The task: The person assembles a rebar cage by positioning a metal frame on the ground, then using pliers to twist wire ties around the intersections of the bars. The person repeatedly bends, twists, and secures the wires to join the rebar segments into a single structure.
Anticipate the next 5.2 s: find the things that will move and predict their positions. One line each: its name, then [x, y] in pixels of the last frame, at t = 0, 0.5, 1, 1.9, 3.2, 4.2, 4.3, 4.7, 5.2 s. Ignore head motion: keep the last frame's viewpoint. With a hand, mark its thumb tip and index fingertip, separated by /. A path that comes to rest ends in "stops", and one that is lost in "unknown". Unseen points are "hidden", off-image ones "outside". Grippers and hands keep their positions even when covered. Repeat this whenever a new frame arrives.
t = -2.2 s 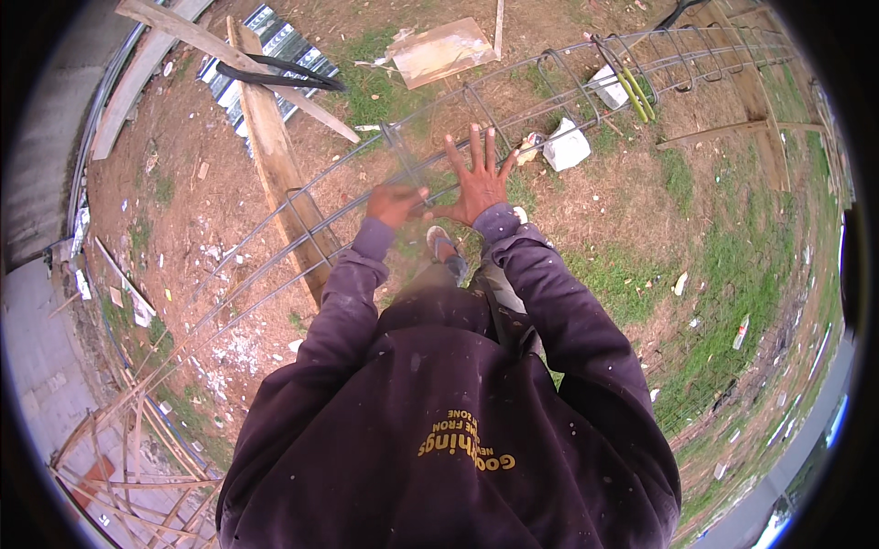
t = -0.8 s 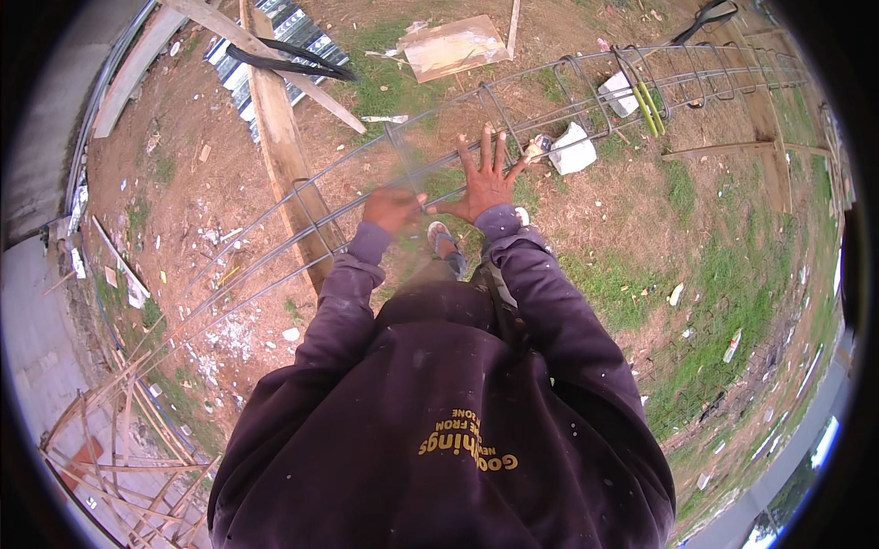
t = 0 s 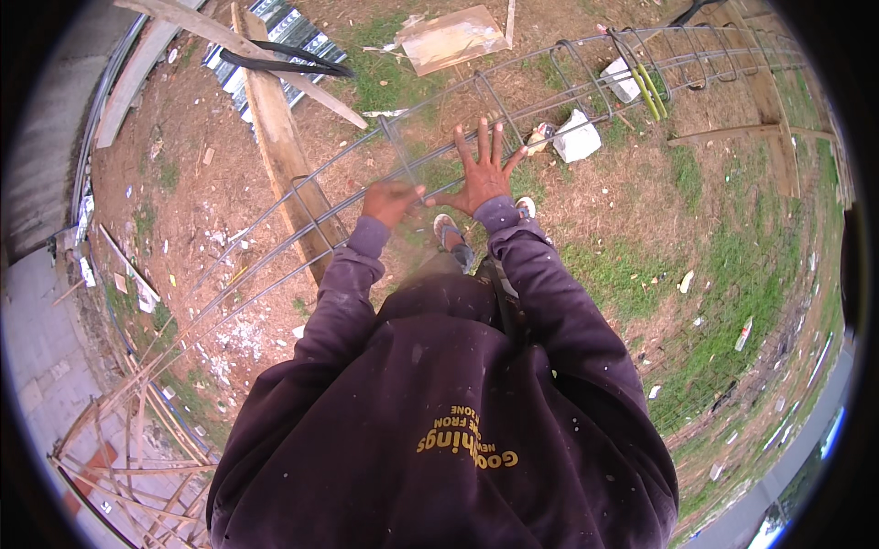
pliers with yellow-green handles: [643, 78] [643, 78] [643, 78] [643, 78] [643, 78] [635, 70] [635, 68] [593, 130] [490, 246]
thin tie wire: hidden [425, 214] [426, 197] [428, 189] [434, 201] hidden hidden hidden [437, 198]
right hand: [432, 202]/[459, 126] [424, 235]/[421, 236] [444, 214]/[440, 208] [440, 185]/[452, 177] [438, 204]/[431, 215] [635, 102]/[653, 84] [640, 99]/[653, 84] [602, 168]/[600, 153] [535, 286]/[500, 242]

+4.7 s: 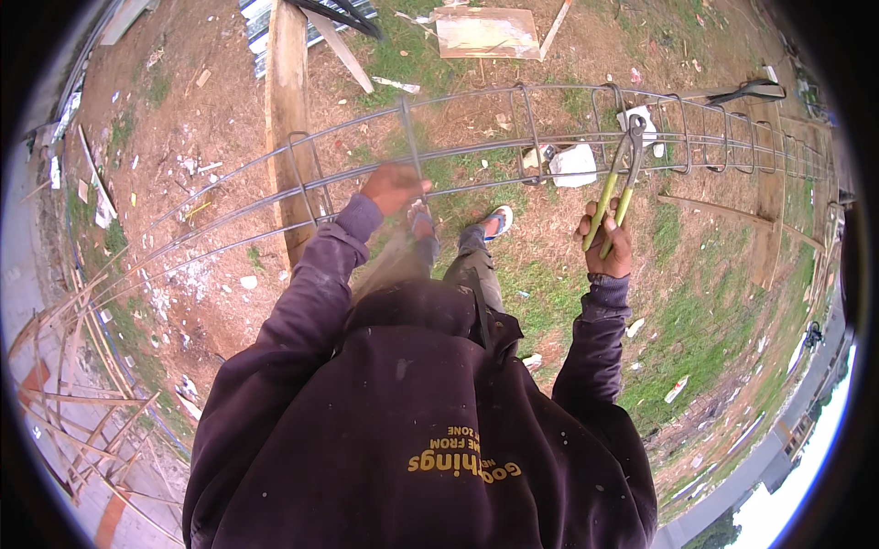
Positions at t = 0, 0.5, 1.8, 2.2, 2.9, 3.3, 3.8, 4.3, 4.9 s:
pliers with yellow-green handles: [617, 185] [485, 262] [486, 239] [478, 246] [482, 229] [479, 224] [475, 250] stops
left hand: [427, 184]/[419, 190] [439, 184]/[433, 188] [450, 185]/[441, 186] [445, 182]/[439, 183] [443, 183]/[434, 187] stops
right hand: [608, 220]/[610, 204] [509, 310]/[486, 258] [501, 277]/[511, 250] [485, 285]/[494, 266] [490, 245]/[502, 251] [495, 251]/[507, 225] [480, 277]/[493, 269] [487, 268]/[505, 260] [475, 287]/[490, 275]

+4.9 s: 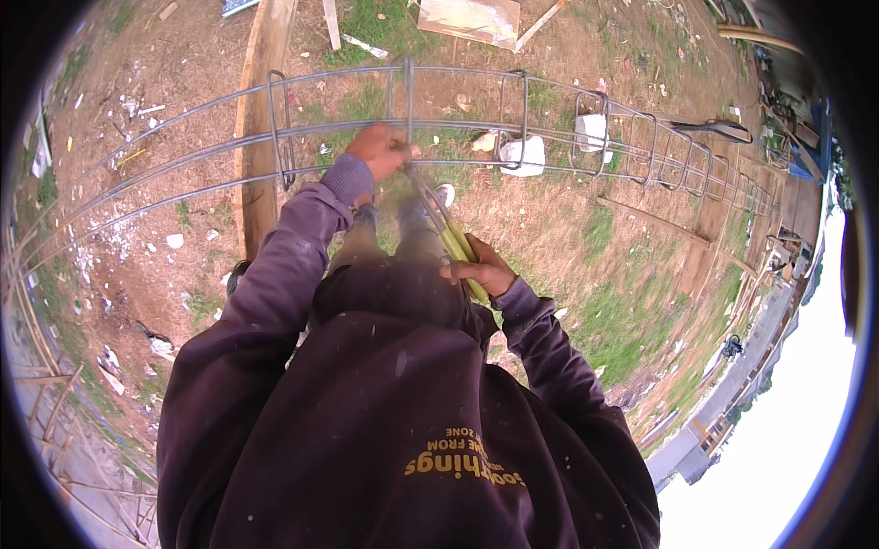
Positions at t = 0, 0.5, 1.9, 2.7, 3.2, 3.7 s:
pliers with yellow-green handles: [445, 231] [450, 232] [585, 118] [586, 138] [598, 137] [598, 137]
left hand: [417, 150]/[403, 158] [415, 149]/[403, 157] [399, 179]/[377, 162] [243, 273]/[236, 265] [236, 211]/[235, 203] [270, 182]/[270, 180]
right hand: [443, 265]/[453, 254] [448, 255]/[440, 239] [573, 141]/[595, 113] [592, 120]/[597, 106] [546, 125]/[545, 114] [551, 131]/[549, 113]

